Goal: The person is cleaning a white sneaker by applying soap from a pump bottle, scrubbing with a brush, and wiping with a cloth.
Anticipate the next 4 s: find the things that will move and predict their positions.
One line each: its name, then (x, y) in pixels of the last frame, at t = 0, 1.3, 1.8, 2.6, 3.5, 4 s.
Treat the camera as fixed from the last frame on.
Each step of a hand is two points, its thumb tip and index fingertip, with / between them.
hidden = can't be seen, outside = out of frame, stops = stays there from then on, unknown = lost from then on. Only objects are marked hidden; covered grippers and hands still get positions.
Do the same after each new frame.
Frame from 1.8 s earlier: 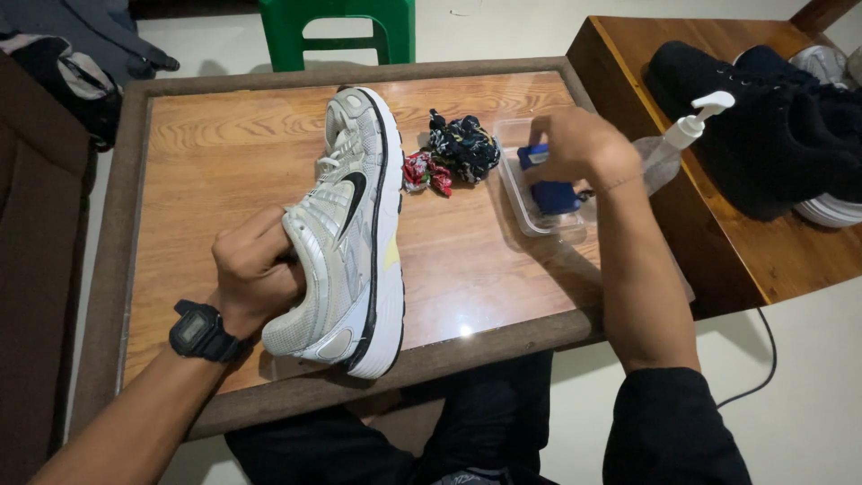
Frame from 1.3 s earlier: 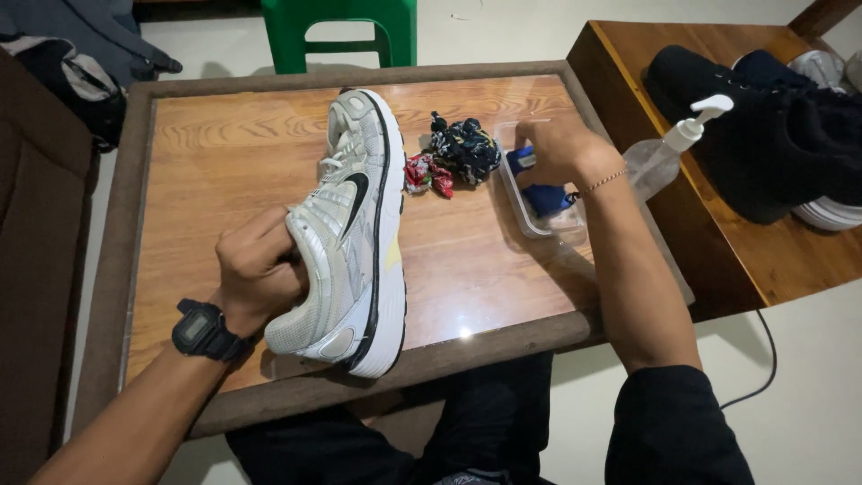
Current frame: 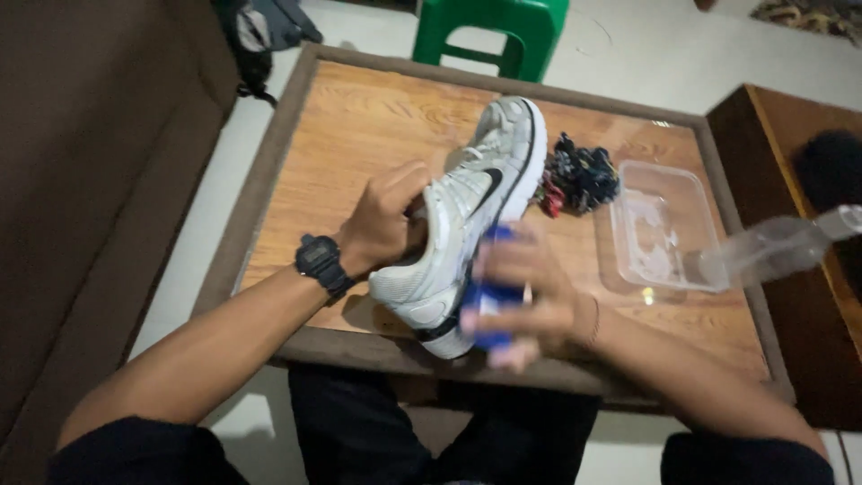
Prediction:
blue scrub brush: (497, 288) (516, 243) (508, 253) (506, 260) (505, 251) (499, 268)
left hand: (439, 204)/(424, 202) (442, 200)/(410, 208) (439, 199)/(407, 210) (449, 207)/(433, 206) (451, 205)/(419, 210) (443, 198)/(414, 207)
right hand: (497, 366)/(458, 324) (505, 302)/(470, 257) (501, 322)/(461, 282) (500, 334)/(462, 294) (496, 315)/(459, 282) (492, 338)/(453, 304)

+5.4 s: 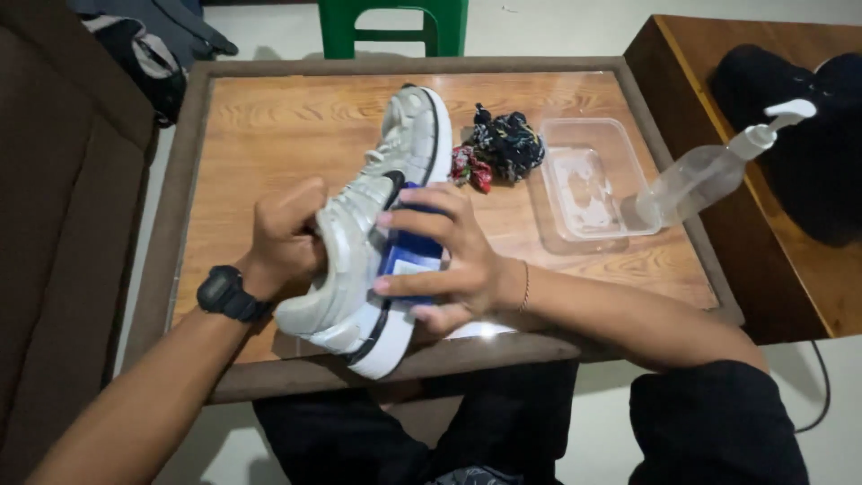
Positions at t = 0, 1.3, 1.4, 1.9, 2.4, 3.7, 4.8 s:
blue scrub brush: (415, 248) (420, 263) (429, 234) (428, 243) (423, 263) (420, 252) (486, 258)
dark patterned cloth with red and white patches: (498, 148) (498, 148) (498, 148) (498, 148) (498, 148) (498, 148) (501, 167)
right hand: (413, 319)/(370, 288) (413, 340)/(375, 327) (413, 302)/(375, 278) (412, 316)/(375, 292) (409, 330)/(369, 310) (409, 286)/(386, 266) (465, 182)/(475, 153)

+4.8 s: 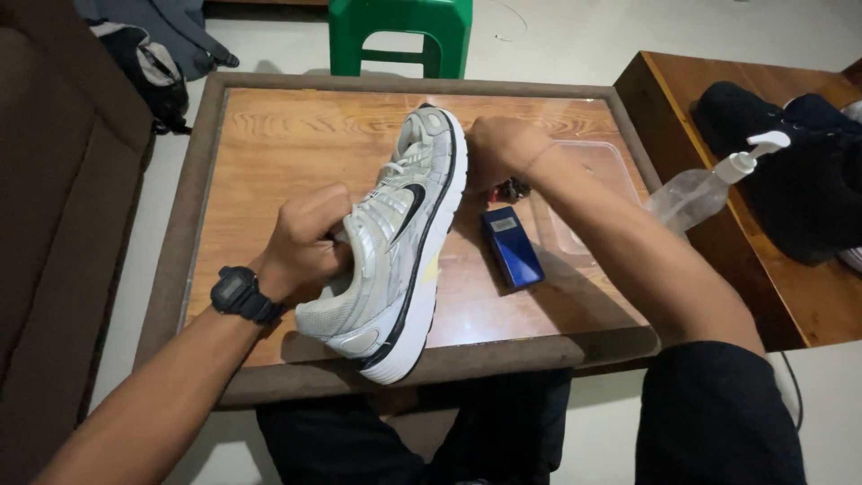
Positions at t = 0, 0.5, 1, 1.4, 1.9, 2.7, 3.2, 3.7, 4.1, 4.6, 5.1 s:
dark patterned cloth with red and white patches: (504, 186) (532, 121) (439, 195) (448, 190) (468, 192) (445, 250) (440, 230) (438, 266) (441, 263) (524, 149) (496, 163)
left hand: (377, 217)/(338, 233) (363, 224)/(344, 235) (370, 223)/(342, 235) (373, 227)/(334, 235) (375, 224)/(340, 238) (374, 217)/(336, 237) (383, 218)/(342, 230) (382, 222)/(383, 192) (387, 217)/(394, 188) stops
right hand: (471, 198)/(481, 172) (548, 148)/(578, 75) (463, 258)/(425, 243) (445, 224)/(439, 212) (437, 216)/(460, 205) (438, 276)/(460, 272) (432, 304)/(409, 254) (441, 287)/(429, 285) (431, 312)/(434, 298) (513, 146)/(521, 135) (496, 172)/(493, 134)

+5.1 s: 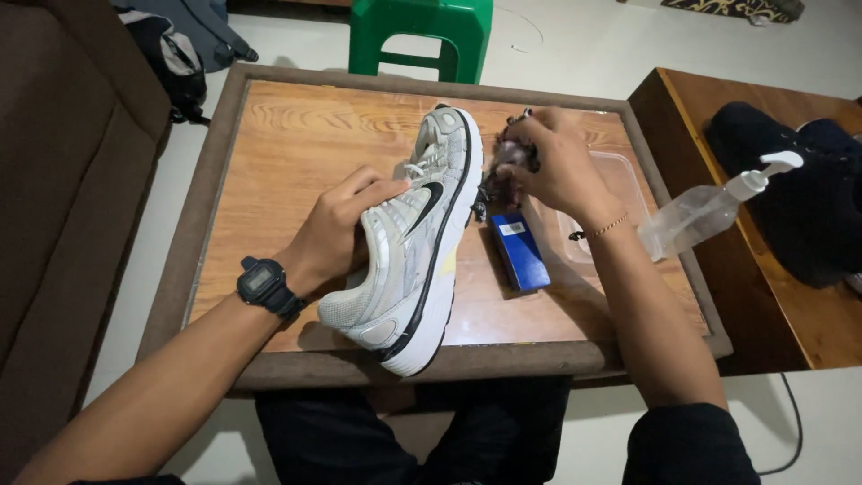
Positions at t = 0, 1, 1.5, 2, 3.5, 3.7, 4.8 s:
blue scrub brush: (519, 252) (602, 196) (587, 209) (593, 203) (588, 216) (588, 214) (440, 246)
right hand: (510, 175)/(509, 136) (589, 202)/(605, 165) (577, 219)/(574, 182) (582, 213)/(572, 178) (575, 224)/(577, 188) (571, 223)/(577, 184) (442, 305)/(414, 281)

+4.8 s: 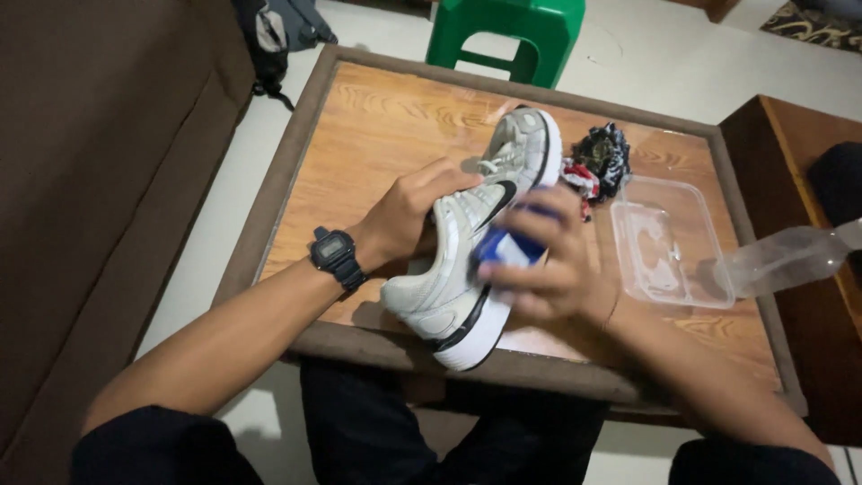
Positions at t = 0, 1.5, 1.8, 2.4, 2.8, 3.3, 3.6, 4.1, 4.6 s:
blue scrub brush: (519, 240) (530, 252) (557, 208) (533, 258) (544, 227) (547, 227) (539, 254) (539, 258) (542, 261)
right hand: (501, 301)/(477, 273) (505, 285)/(491, 269) (518, 263)/(507, 237) (520, 320)/(482, 286) (517, 277)/(494, 242) (523, 281)/(499, 243) (527, 314)/(491, 280) (540, 337)/(493, 296) (508, 316)/(498, 265)

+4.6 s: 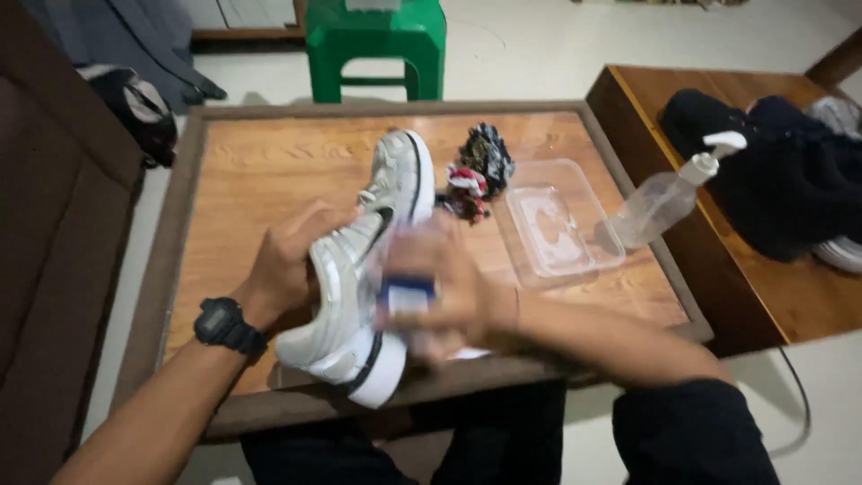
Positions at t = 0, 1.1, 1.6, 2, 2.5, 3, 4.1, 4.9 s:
blue scrub brush: (408, 283) (396, 277) (404, 247) (407, 234) (551, 209) (538, 234) stops
dark patterned cloth with red and white patches: (478, 170) (478, 170) (478, 170) (478, 170) (478, 170) (478, 170) (453, 134) (390, 249)
right hand: (388, 344)/(367, 298) (406, 340)/(375, 315) (401, 289)/(382, 262) (424, 286)/(381, 247) (532, 199)/(552, 174) (504, 161)/(531, 125) (461, 159)/(451, 129) (396, 278)/(411, 250)

